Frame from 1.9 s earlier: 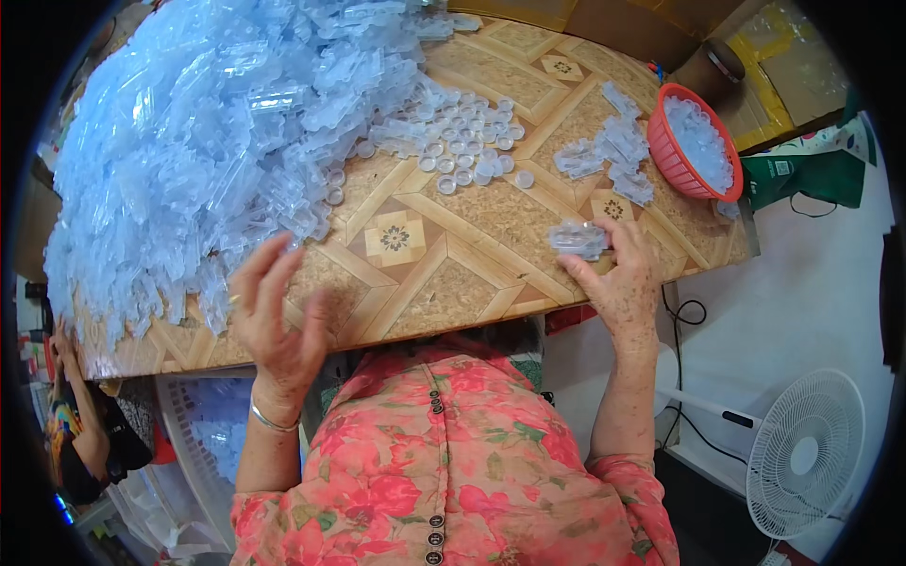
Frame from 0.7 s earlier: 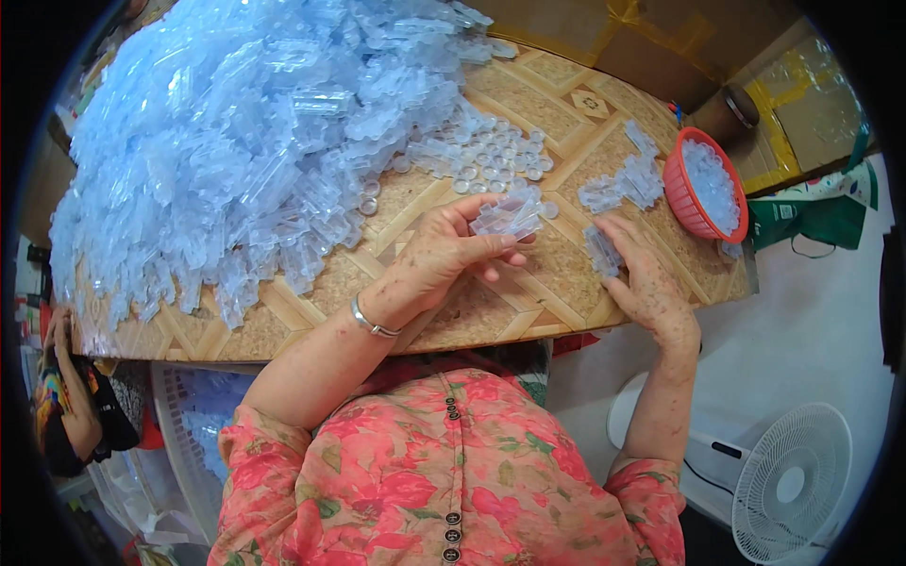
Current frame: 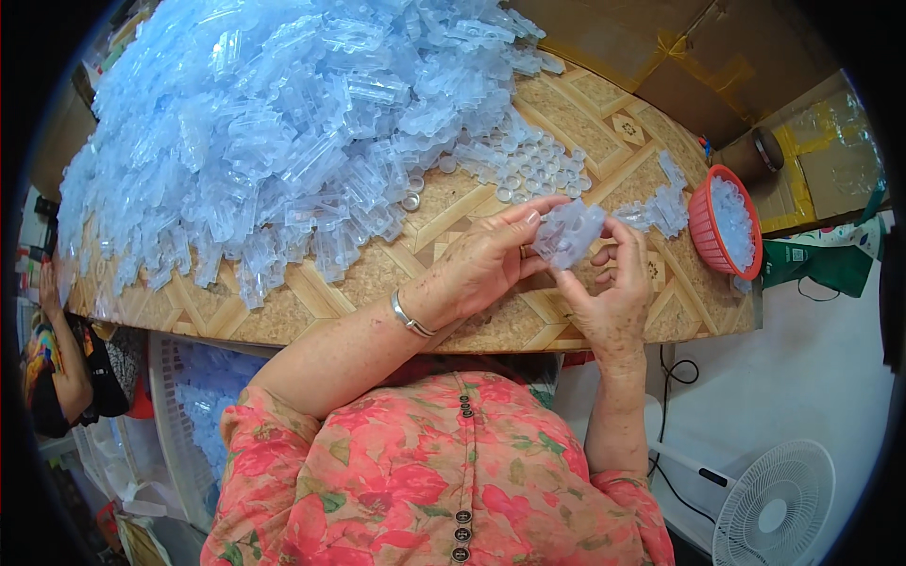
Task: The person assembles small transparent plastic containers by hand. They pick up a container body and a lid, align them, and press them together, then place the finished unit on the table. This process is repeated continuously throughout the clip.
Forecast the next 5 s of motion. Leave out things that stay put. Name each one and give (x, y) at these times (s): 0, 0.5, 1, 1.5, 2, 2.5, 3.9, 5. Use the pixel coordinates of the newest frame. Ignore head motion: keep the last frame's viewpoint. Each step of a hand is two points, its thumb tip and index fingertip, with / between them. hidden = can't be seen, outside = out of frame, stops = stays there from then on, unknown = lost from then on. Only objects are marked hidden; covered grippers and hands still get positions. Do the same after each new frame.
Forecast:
clear plastic container half: (575, 241) (567, 243) (573, 250) (576, 258) (573, 254) (583, 275) (584, 401) (574, 385)
clear plastic container half: (562, 231) (562, 239) (568, 247) (571, 255) (569, 250) (580, 272) (581, 398) (572, 382)
left hand: (538, 215)/(561, 197) (551, 233)/(572, 206) (558, 239)/(583, 214) (557, 246)/(584, 217) (554, 241)/(582, 212) (567, 273)/(597, 231) (566, 421)/(610, 367) (563, 420)/(598, 358)
right hand: (556, 269)/(601, 218) (539, 276)/(594, 209) (540, 280)/(596, 216) (545, 288)/(599, 224) (541, 283)/(595, 217) (546, 300)/(611, 238) (526, 403)/(615, 366) (518, 406)/(609, 348)

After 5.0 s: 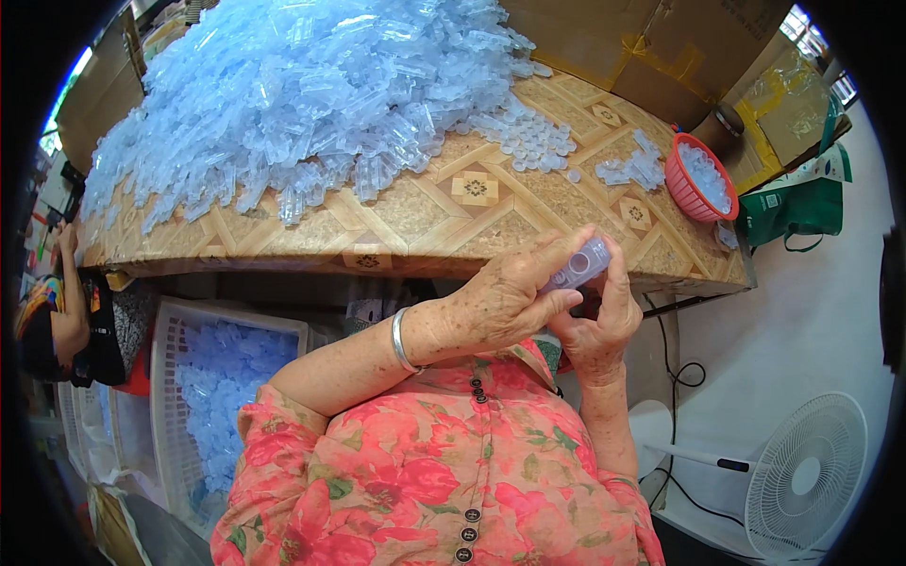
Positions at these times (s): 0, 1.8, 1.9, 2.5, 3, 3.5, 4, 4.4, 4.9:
clear plastic container half: (578, 266) (534, 225) (532, 223) (534, 222) (537, 218) (539, 227) (546, 219) (417, 227) hidden
clear plastic container half: (575, 263) (531, 224) (529, 222) (531, 221) (534, 217) (537, 226) (544, 218) (413, 227) hidden
left hand: (573, 304)/(592, 226) (527, 237)/(534, 207) (525, 235)/(530, 206) (527, 233)/(532, 202) (545, 218)/(537, 205) (543, 208)/(553, 193) (548, 209)/(558, 183) (408, 236)/(418, 216) (317, 243)/(300, 199)
right hand: (529, 299)/(603, 236) (558, 209)/(557, 200) (548, 220)/(549, 207) (542, 213)/(544, 190) (540, 212)/(537, 214) (537, 203)/(531, 204) (545, 196)/(540, 196) (546, 198)/(540, 201) (544, 203)/(540, 204)

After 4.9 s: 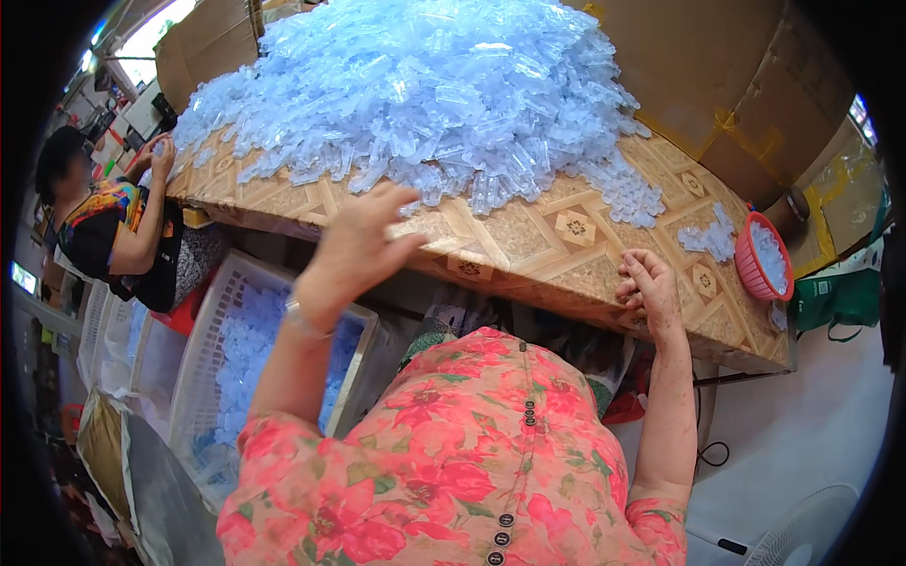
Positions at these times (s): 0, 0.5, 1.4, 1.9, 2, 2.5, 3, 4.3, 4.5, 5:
clear plastic container half: hidden hidden (598, 251) (600, 263) (605, 263) (613, 261) (617, 268) (613, 256) (612, 262) (619, 266)
clear plastic container half: hidden hidden (690, 235) (690, 235) (690, 235) (690, 235) (666, 269) (663, 273) (665, 276) (672, 279)
left hand: (422, 240)/(415, 195) (459, 198)/(459, 169) (576, 254)/(583, 243) (596, 289)/(594, 254) (592, 282)/(592, 238) (543, 250)/(548, 216) (598, 274)/(619, 234) (609, 278)/(608, 240) (608, 279)/(612, 242) (600, 279)/(618, 241)
right hand: (626, 254)/(621, 254) (619, 259)/(615, 257) (614, 255)/(613, 237) (613, 261)/(606, 241) (620, 261)/(613, 241) (674, 261)/(676, 241) (662, 281)/(670, 256) (653, 279)/(668, 262) (664, 283)/(674, 268) (681, 285)/(689, 276)

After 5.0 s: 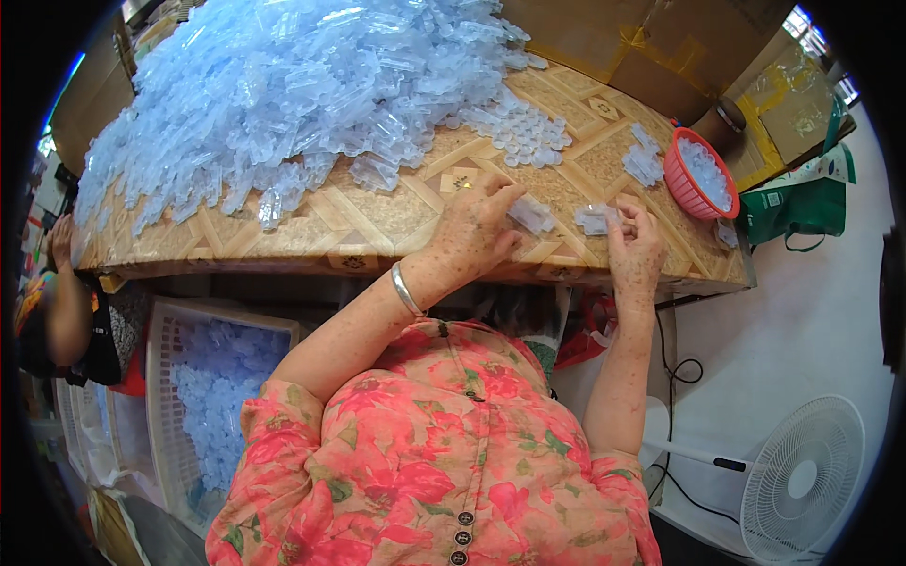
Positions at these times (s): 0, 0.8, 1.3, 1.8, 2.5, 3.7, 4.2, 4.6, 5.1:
clear plastic container half: (531, 215) (545, 221) (500, 204) (451, 187) (473, 214) (597, 235) (586, 218) (614, 204) (624, 197)
clear plastic container half: (596, 219) (627, 179) hidden hidden hidden hidden hidden hidden hidden
left hand: (512, 235)/(523, 189) (519, 242)/(536, 204) (411, 220)/(406, 176) (446, 248)/(435, 223) (463, 239)/(469, 164) (462, 236)/(458, 189) (459, 234)/(458, 192) (462, 232)/(460, 192) (389, 170)/(388, 124)
right hand: (610, 221)/(618, 209) (605, 190)/(613, 178) (625, 212)/(623, 205) (499, 240)/(492, 212) (496, 237)/(499, 203) (606, 257)/(613, 248) (588, 235)/(599, 227) (617, 221)/(626, 212) (591, 221)/(596, 210)

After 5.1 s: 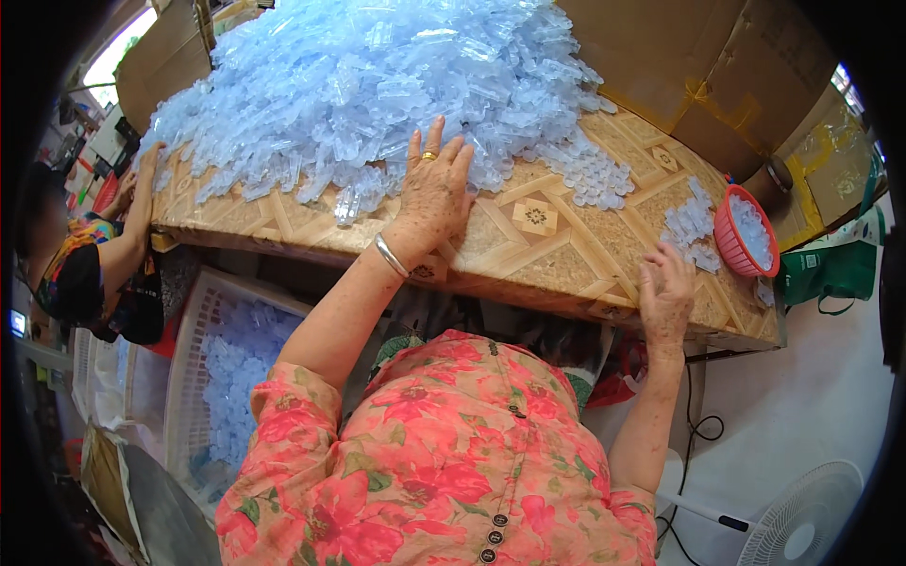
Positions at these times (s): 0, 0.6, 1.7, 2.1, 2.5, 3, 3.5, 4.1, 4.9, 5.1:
clear plastic container half: (675, 241) (675, 241) (675, 241) (675, 241) (675, 241) (675, 241) (675, 241) (675, 241) (670, 257) (677, 259)
clear plastic container half: hidden hidden (470, 165) (507, 209) (562, 239) (559, 244) (554, 244) (556, 236) (564, 232) (564, 232)
left hand: (466, 190)/(471, 147) (477, 195)/(500, 164) (454, 174)/(462, 146) (484, 215)/(494, 178) (502, 229)/(505, 186) (538, 268)/(547, 223) (529, 284)/(545, 216) (523, 278)/(537, 216) (502, 282)/(520, 220) (512, 275)/(530, 216)
right hand: (645, 267)/(650, 257) (578, 281)/(581, 273) (524, 219)/(540, 180) (524, 219)/(520, 197) (604, 263)/(597, 236) (563, 263)/(582, 229) (561, 274)/(580, 243) (574, 274)/(594, 238) (664, 287)/(676, 276) (671, 282)/(687, 264)

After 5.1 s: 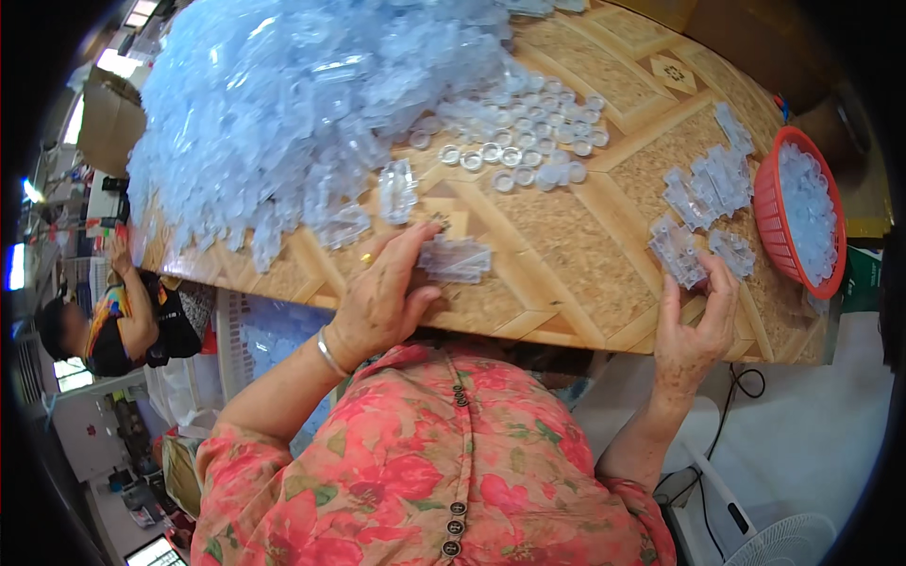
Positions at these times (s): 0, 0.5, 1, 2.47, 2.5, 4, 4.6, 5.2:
clear plastic container half: (677, 252) (586, 255) (515, 255) (479, 280) (478, 280) (497, 290) (492, 289) (488, 262)
clear plastic container half: (456, 259) (451, 258) (463, 242) (450, 282) (450, 283) (471, 294) (470, 292) (464, 266)
left hand: (432, 289)/(427, 225) (462, 269)/(453, 217) (473, 243)/(480, 216) (447, 274)/(500, 224) (447, 275)/(501, 225) (485, 337)/(500, 228) (470, 309)/(485, 266) (473, 287)/(482, 242)
right hand: (671, 276)/(695, 256) (580, 302)/(590, 244) (487, 297)/(543, 206) (469, 304)/(497, 238) (469, 305)/(498, 240) (465, 307)/(543, 255) (504, 309)/(526, 264) (497, 288)/(533, 231)

